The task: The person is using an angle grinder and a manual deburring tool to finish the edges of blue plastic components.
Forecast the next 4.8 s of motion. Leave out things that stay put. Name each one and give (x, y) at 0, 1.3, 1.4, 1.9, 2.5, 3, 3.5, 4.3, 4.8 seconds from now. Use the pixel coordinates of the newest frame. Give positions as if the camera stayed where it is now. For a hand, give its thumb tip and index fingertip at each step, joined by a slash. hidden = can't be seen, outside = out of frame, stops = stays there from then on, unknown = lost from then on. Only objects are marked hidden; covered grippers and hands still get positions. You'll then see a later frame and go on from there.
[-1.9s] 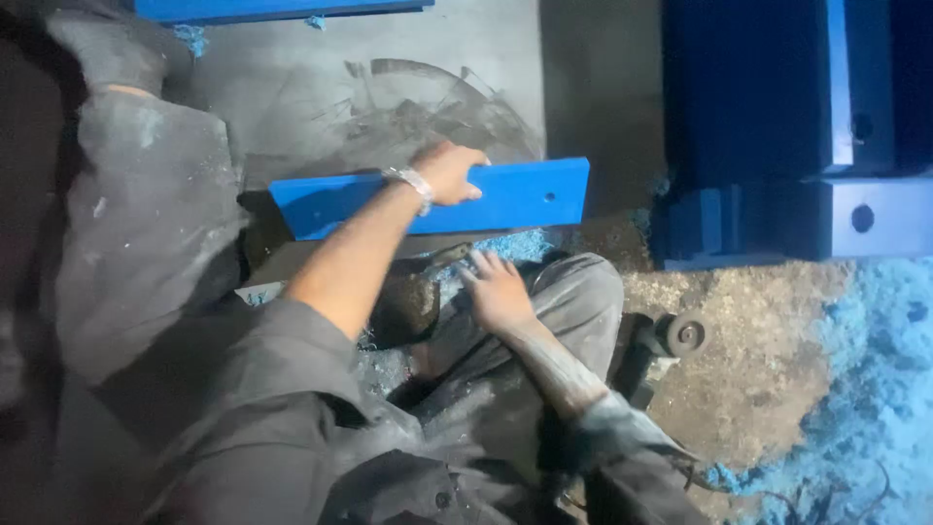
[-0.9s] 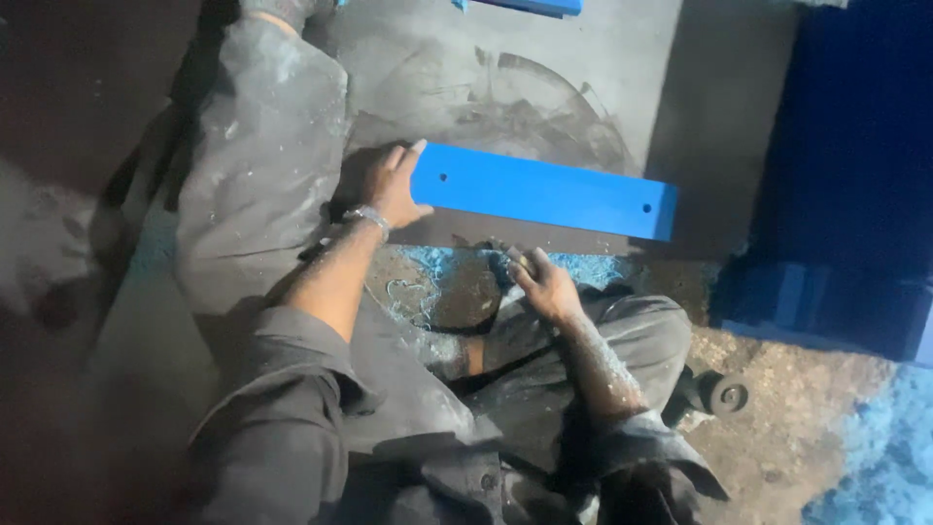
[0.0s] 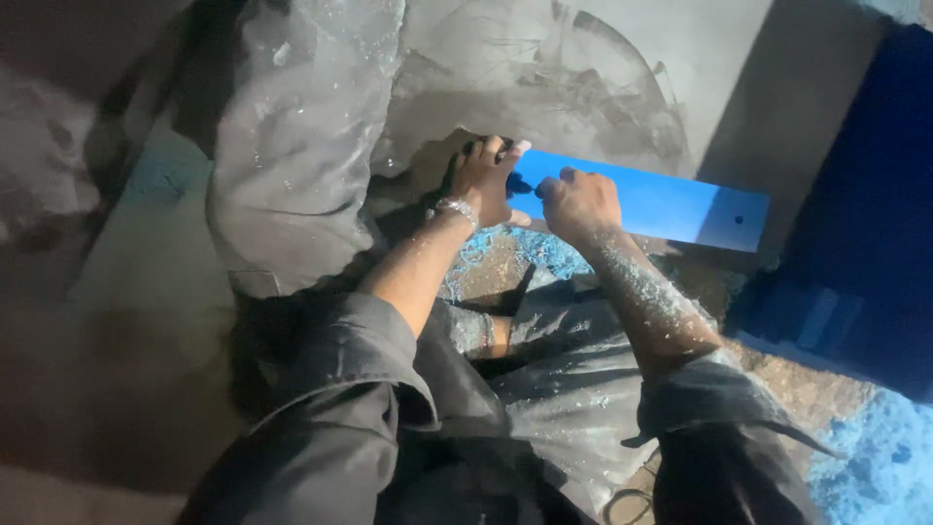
blue plastic plate with two holes: (639, 203) (641, 203) (646, 202) (650, 201) (650, 157) (536, 198) (533, 189) stops
manual deburring tool: (551, 190) (554, 192) (588, 205) (605, 283) (602, 287) (635, 289) (667, 221) (678, 226) (648, 222)
left hand: (523, 226)/(524, 143) (528, 227)/(526, 145) (530, 225)/(528, 145) (522, 227)/(531, 180) (540, 212)/(544, 131) (458, 224)/(475, 142) (532, 224)/(562, 160) (553, 225)/(565, 157) (550, 224)/(561, 158)
right hand: (547, 197)/(547, 197) (554, 178)/(553, 188) (583, 180)/(568, 181) (617, 274)/(599, 278) (605, 281)/(590, 284) (633, 282)/(625, 273) (654, 222)/(653, 217) (663, 217)/(682, 237) (637, 209)/(631, 223)

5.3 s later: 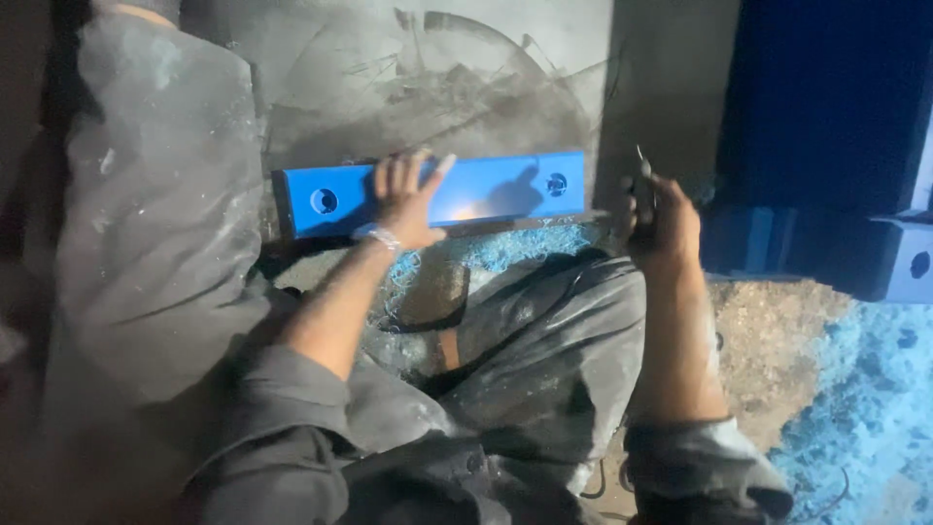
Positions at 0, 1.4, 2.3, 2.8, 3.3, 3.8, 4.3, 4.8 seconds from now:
blue plastic plate with two holes: (437, 191) (556, 192) (552, 191) (549, 193) (548, 190) (561, 191) (556, 188) (567, 193)
manual deburring tool: (644, 193) (471, 197) (463, 173) (491, 212) (472, 202) (550, 259) (526, 267) (519, 279)
left hand: (441, 231)/(446, 153) (450, 239)/(434, 169) (452, 238)/(434, 171) (449, 233)/(433, 166) (453, 228)/(434, 167) (455, 236)/(446, 164) (446, 191)/(446, 192) (457, 238)/(480, 176)
right hand: (656, 176)/(633, 183) (469, 202)/(472, 197) (461, 182)/(470, 182) (479, 213)/(498, 220) (462, 186)/(465, 196) (562, 240)/(551, 233) (533, 246)/(522, 250) (527, 246)/(524, 261)

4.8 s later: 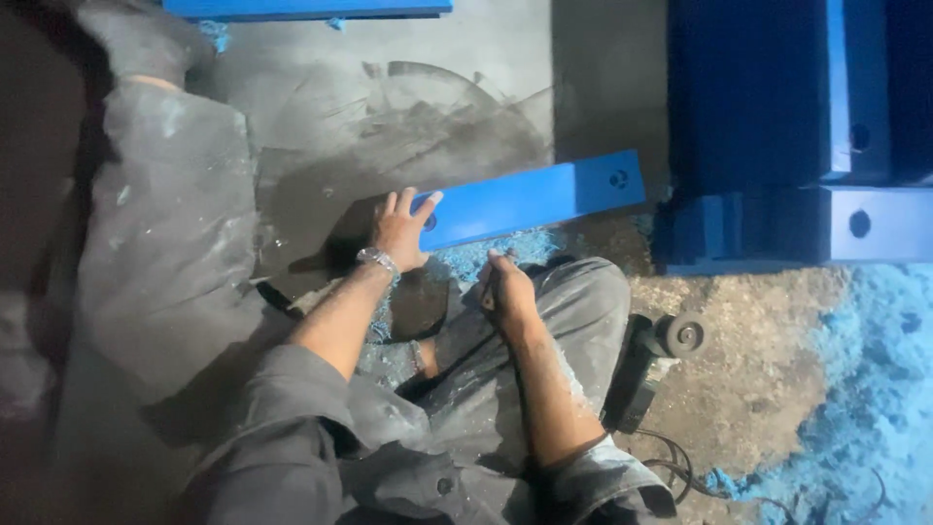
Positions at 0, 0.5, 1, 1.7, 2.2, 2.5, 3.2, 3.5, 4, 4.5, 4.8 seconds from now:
blue plastic plate with two holes: (528, 200) (503, 207) (489, 240) (424, 43) outside outside hidden hidden hidden hidden hidden
manual deburring tool: (491, 284) (520, 274) (511, 274) (450, 101) (425, 89) (429, 283) (451, 251) hidden hidden hidden hidden
blue plastic plate with two holes: (897, 223) (897, 223) (897, 223) (897, 223) (897, 223) (897, 223) (897, 223) (897, 223) outside (886, 297) (721, 287)
left hand: (429, 251)/(443, 191) (402, 226)/(436, 246) (399, 317)/(417, 256) (285, 237)/(250, 223) (374, 236)/(360, 226) (410, 264)/(398, 256) (417, 210)/(409, 198) (426, 251)/(421, 236) (528, 319)/(522, 303) (661, 333)/(660, 318) (579, 299)/(572, 290)
right hand: (495, 253)/(494, 267) (541, 243)/(526, 258) (519, 235)/(511, 245) (463, 42)/(455, 45) (427, 10)/(410, 38) (434, 288)/(436, 273) (446, 252)/(456, 225) (589, 248)/(613, 224) (821, 260)/(901, 243) (694, 329)/(750, 308) (623, 346)/(668, 334)

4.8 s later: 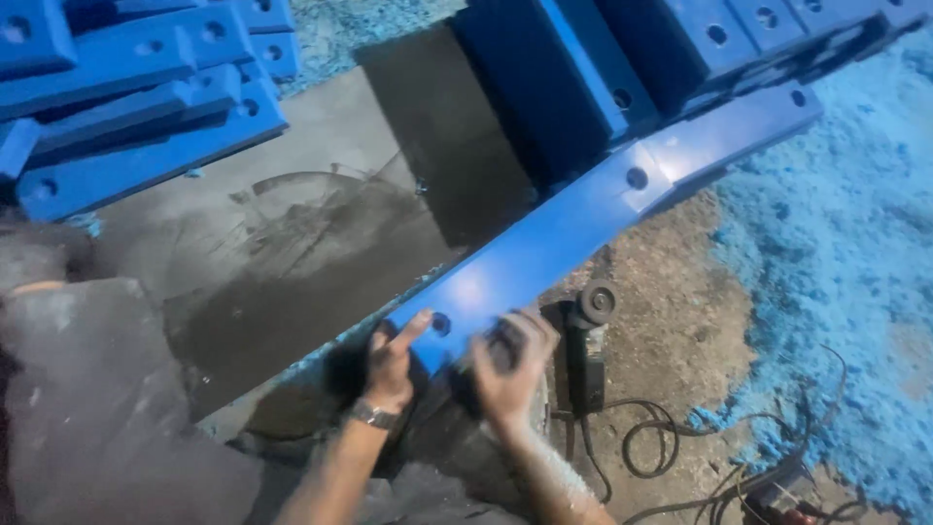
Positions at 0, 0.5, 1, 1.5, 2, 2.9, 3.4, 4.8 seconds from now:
manual deburring tool: hidden hidden (349, 365) (349, 365) (348, 362) (268, 314) (259, 303) (283, 307)
blue plastic plate with two holes: (532, 255) (320, 308) (307, 290) (300, 284) (290, 300) (261, 311) (247, 322) (234, 311)
left hand: (425, 318)/(425, 313) (255, 360)/(254, 352) (256, 341)/(254, 339) (246, 344)/(220, 337) (284, 349)/(222, 318) (295, 342)/(233, 302) (293, 346)/(241, 315) (291, 350)/(238, 310)
right hand: (468, 341)/(497, 313) (429, 271)/(430, 271) (398, 270)/(405, 271) (396, 273)/(402, 275) (352, 382)/(346, 351) (269, 322)/(273, 311) (269, 310)/(281, 299) (281, 312)/(306, 302)

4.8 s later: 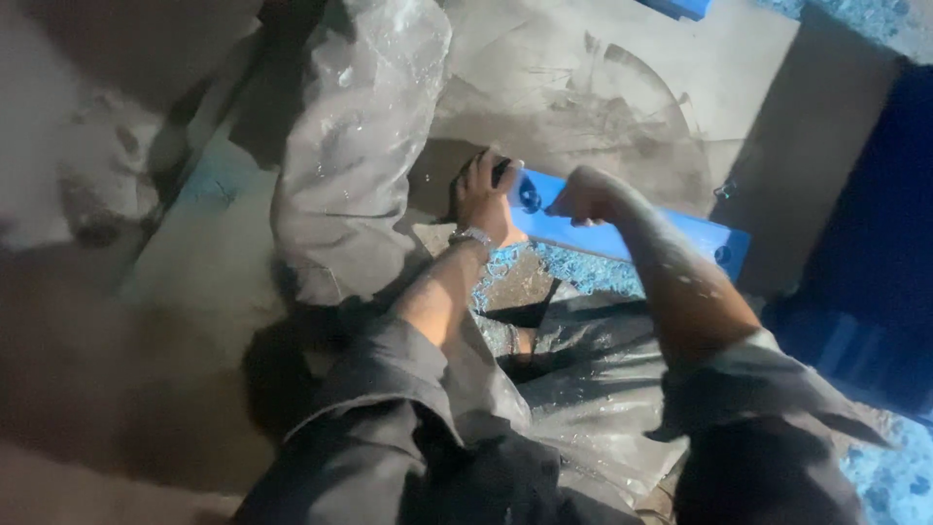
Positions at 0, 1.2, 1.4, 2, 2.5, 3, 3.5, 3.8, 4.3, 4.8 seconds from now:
manual deburring tool: (563, 207) (718, 269) (710, 251) (717, 225) (733, 260) (701, 262) (579, 309) (572, 322) stops
blue plastic plate with two holes: (627, 227) (584, 224) (579, 219) (586, 220) (591, 219) (584, 221) (596, 223) (594, 231) (613, 228) (622, 226)
angle grinder: (743, 465) (743, 465) (743, 465) (743, 465) (743, 465) (743, 465) (743, 465) (743, 465) (711, 464) (745, 469)
left hand: (520, 238)/(518, 165) (573, 263)/(594, 193) (575, 256)/(607, 192) (595, 260)/(611, 196) (603, 261)/(619, 194) (594, 261)/(615, 198) (562, 263)/(613, 202) (555, 257)/(602, 203) (591, 246)/(608, 218) (590, 243)/(598, 216)
right hand: (549, 204)/(574, 217) (710, 272)/(712, 267) (703, 257)/(696, 254) (704, 232)/(718, 234) (718, 255)/(732, 270) (701, 242)/(686, 255) (571, 308)/(581, 300) (663, 355)/(685, 339) (673, 463)/(706, 497) (714, 478)/(746, 500)

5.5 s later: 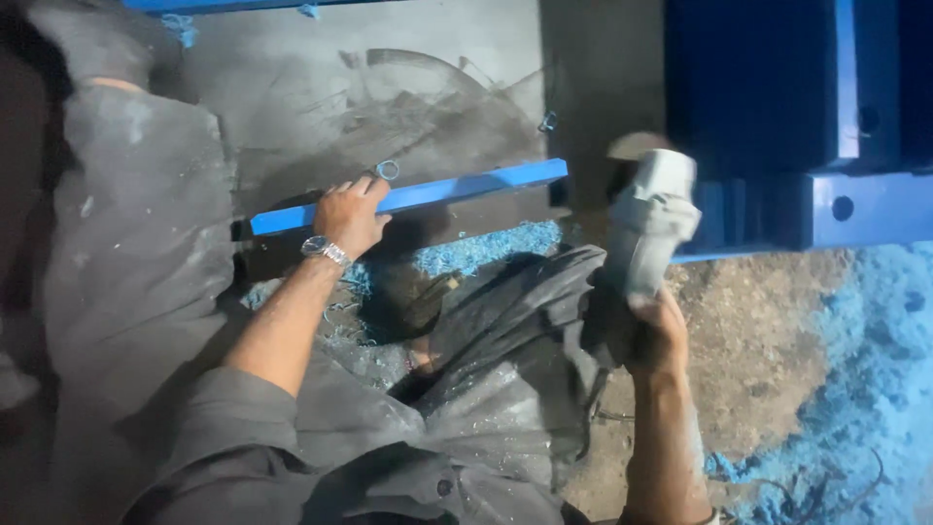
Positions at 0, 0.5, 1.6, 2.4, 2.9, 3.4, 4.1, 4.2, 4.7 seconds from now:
blue plastic plate with two holes: (410, 197) (406, 193) (409, 191) (482, 184) (492, 184) (485, 181) (499, 177) stops
angle grinder: (647, 241) (606, 216) (619, 218) (578, 225) (499, 236) (524, 227) (400, 241) (435, 236) (412, 243)
left hand: (387, 221)/(381, 197) (388, 217)/(381, 194) (386, 214)/(377, 189) (361, 222)/(356, 195) (369, 219)/(355, 199) (364, 214)/(350, 195) (363, 213)/(356, 202) (354, 212)/(347, 189) (359, 215)/(355, 192)
right hand: (646, 305)/(615, 262) (578, 251)/(597, 219) (583, 251)/(604, 225) (550, 274)/(595, 220) (479, 291)/(524, 231) (496, 274)/(540, 226) (384, 306)/(421, 229) (415, 297)/(451, 231) (398, 308)/(430, 240)

